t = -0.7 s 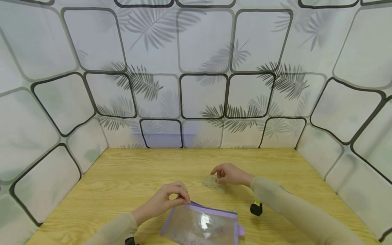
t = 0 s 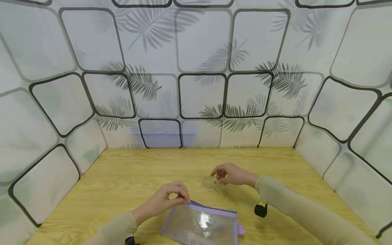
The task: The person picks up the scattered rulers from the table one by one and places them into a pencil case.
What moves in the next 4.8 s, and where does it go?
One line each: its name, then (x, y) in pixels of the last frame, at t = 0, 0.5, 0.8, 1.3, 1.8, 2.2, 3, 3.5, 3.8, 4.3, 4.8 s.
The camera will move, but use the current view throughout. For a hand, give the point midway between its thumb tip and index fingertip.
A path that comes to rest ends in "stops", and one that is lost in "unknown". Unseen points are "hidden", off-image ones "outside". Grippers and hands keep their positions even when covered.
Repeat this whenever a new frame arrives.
clear plastic protractor: (214, 185) (214, 186) (214, 185) (213, 184) (212, 185) (212, 190) (212, 199) (211, 203) (211, 205) (210, 210) (208, 214)
right hand: (215, 179) (215, 178) (214, 177) (214, 175) (214, 177) (215, 181) (214, 190) (213, 193) (211, 195) (210, 199) (208, 202)

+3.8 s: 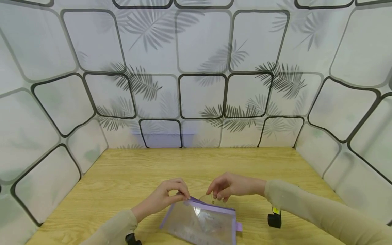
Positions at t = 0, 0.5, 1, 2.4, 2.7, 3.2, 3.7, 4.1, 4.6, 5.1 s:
clear plastic protractor: (211, 204) (210, 210) (208, 214) hidden hidden hidden hidden hidden hidden hidden
right hand: (211, 195) (210, 199) (209, 201) (209, 200) (209, 197) (210, 192) (215, 186) (216, 185) (220, 181) (223, 181)

